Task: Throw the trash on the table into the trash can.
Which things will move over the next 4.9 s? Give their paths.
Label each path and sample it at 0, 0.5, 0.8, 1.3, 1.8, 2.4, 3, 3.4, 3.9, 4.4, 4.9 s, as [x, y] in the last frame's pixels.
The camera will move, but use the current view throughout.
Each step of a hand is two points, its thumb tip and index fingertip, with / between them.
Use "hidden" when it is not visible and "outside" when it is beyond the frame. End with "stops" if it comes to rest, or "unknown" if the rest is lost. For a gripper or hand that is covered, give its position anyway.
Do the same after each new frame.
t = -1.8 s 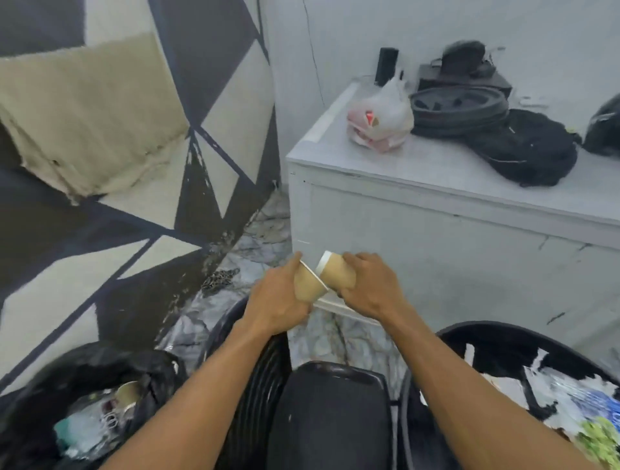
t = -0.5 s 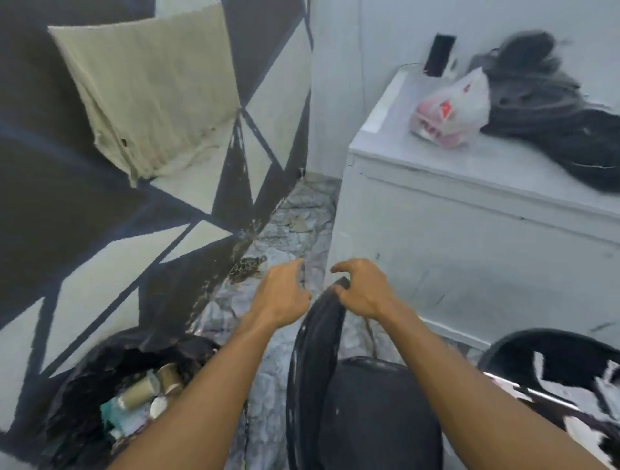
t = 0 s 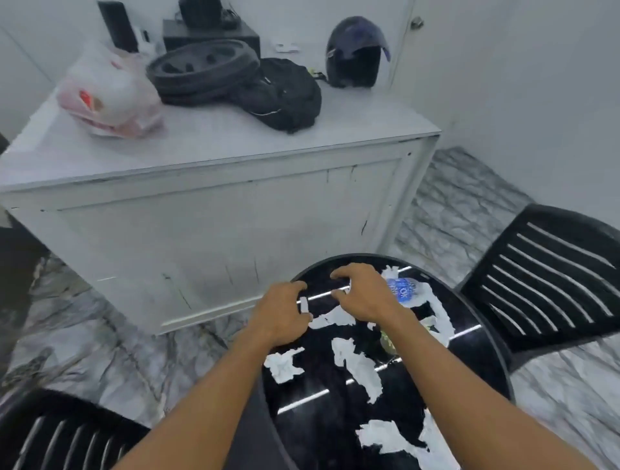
plastic bottle with blue label: [403, 290] [403, 290] [398, 279] [241, 255] outside hidden hidden hidden hidden hidden hidden
crumpled white tissue scraps: [284, 365] [284, 365] [284, 365] [284, 365] [284, 365] [284, 365] [284, 365] [276, 368] [312, 377] [395, 443] [345, 375]
long torn white tissue: [436, 441] [436, 441] [436, 441] [436, 441] [436, 441] [436, 441] [436, 441] [436, 441] [436, 441] [436, 441] [445, 403]
left hand: [312, 313]/[307, 286] [392, 298]/[390, 275] [381, 289]/[385, 267] [223, 280]/[211, 244] outside outside [195, 363]/[203, 339] [306, 386]/[314, 373] [302, 389]/[315, 390] [396, 457]/[400, 429] [344, 396]/[348, 358]
right hand: [334, 292]/[332, 278] [423, 300]/[419, 289] [422, 297]/[418, 288] [276, 279]/[273, 266] outside outside [217, 355]/[211, 341] [374, 397]/[367, 370] [365, 381]/[353, 372] [429, 417]/[415, 408] [452, 425]/[441, 398]

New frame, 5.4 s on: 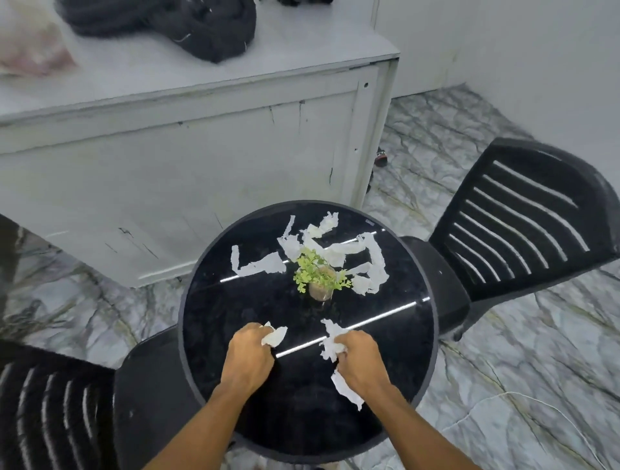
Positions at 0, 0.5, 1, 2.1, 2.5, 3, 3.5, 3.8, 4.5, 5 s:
crumpled white tissue scraps: [274, 336] [73, 390] outside outside outside outside outside hidden hidden hidden
long torn white tissue: [337, 357] [109, 374] outside outside outside outside stops
left hand: [257, 347]/[272, 338] outside/[18, 445] outside outside outside outside outside [32, 335]/[43, 298] [261, 268]/[270, 261] [310, 260]/[311, 248]
right hand: [352, 355]/[337, 356] [89, 402]/[66, 406] outside outside outside outside outside [68, 311]/[68, 293] [366, 275]/[363, 250] [334, 257]/[327, 233]

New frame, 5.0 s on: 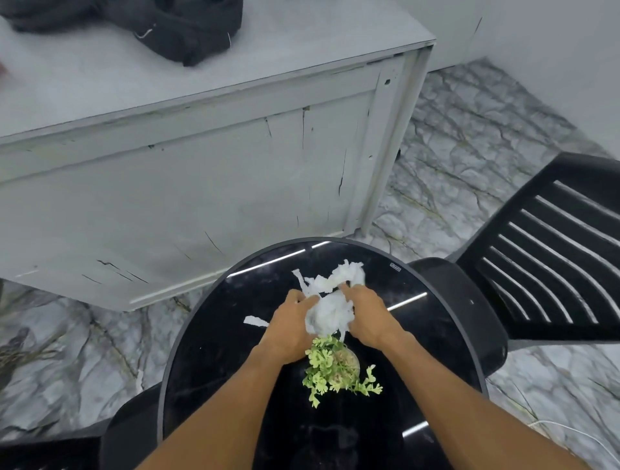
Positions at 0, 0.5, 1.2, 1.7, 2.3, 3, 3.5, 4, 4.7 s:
bunch of white tissue strips: [328, 305] [322, 304] [270, 304] outside outside outside outside outside outside
left hand: [323, 332]/[323, 312] [308, 327]/[314, 291] [249, 313]/[249, 295] outside unknown
right hand: [353, 323]/[342, 287] [345, 306]/[331, 294] [287, 313]/[273, 299] outside unknown

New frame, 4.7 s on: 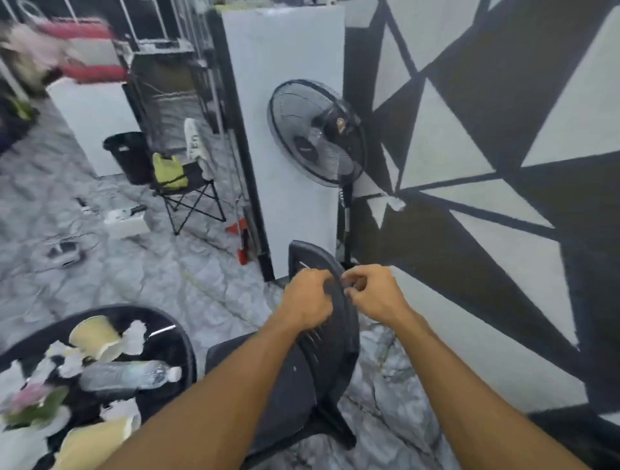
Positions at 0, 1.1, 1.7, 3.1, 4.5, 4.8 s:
tan paper cup: hidden outside outside [608, 389] hidden hidden
tan paper cup: [95, 445] [40, 456] [28, 455] outside hidden hidden
left hand: [325, 296]/[333, 291] outside outside [610, 411]/[593, 345] [481, 320]/[476, 297] [307, 312]/[303, 295]
right hand: [351, 293]/[344, 283] [47, 464]/[30, 444] [70, 466]/[66, 422] outside [494, 323]/[486, 308] [318, 310]/[310, 294]

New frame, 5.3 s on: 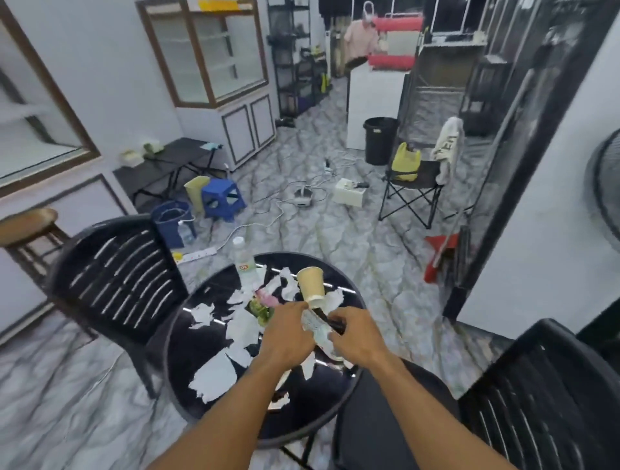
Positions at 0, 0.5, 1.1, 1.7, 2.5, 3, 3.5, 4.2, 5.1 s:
tan paper cup with white base: [311, 285] [311, 285] [318, 286] [389, 276] hidden hidden hidden hidden hidden
ribbed clear plastic bottle: [324, 335] [323, 330] [317, 333] [422, 319] hidden hidden hidden hidden hidden
left hand: [313, 328]/[315, 326] [307, 297]/[305, 277] [315, 301]/[319, 267] [387, 299]/[391, 248] unknown
right hand: [330, 337]/[326, 323] [319, 323]/[320, 315] [315, 334]/[316, 319] [419, 325]/[426, 318] unknown

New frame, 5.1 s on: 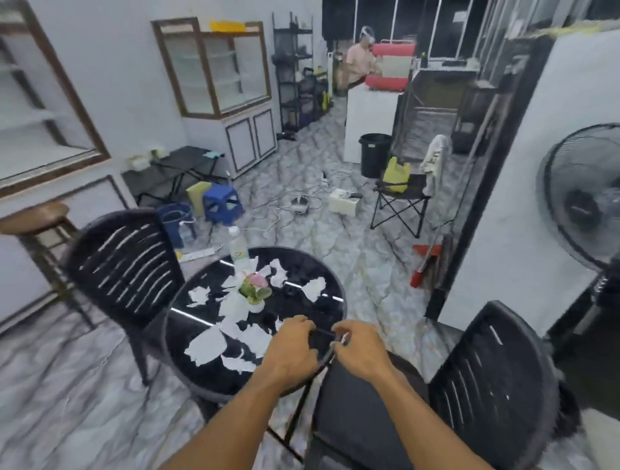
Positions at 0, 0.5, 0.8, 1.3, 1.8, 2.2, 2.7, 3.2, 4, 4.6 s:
clear bottle with red logo: [238, 250] [238, 250] [238, 250] [240, 245] [296, 234] [442, 283] outside hidden hidden hidden
left hand: [313, 351]/[314, 336] [244, 286]/[239, 268] [235, 260]/[233, 246] [246, 247]/[237, 235] [301, 242]/[297, 221] [455, 307]/[450, 270] outside unknown
right hand: [333, 344]/[330, 331] [266, 280]/[261, 273] [261, 260]/[261, 253] [254, 256]/[256, 251] [307, 256]/[311, 250] [458, 334]/[458, 326] outside unknown

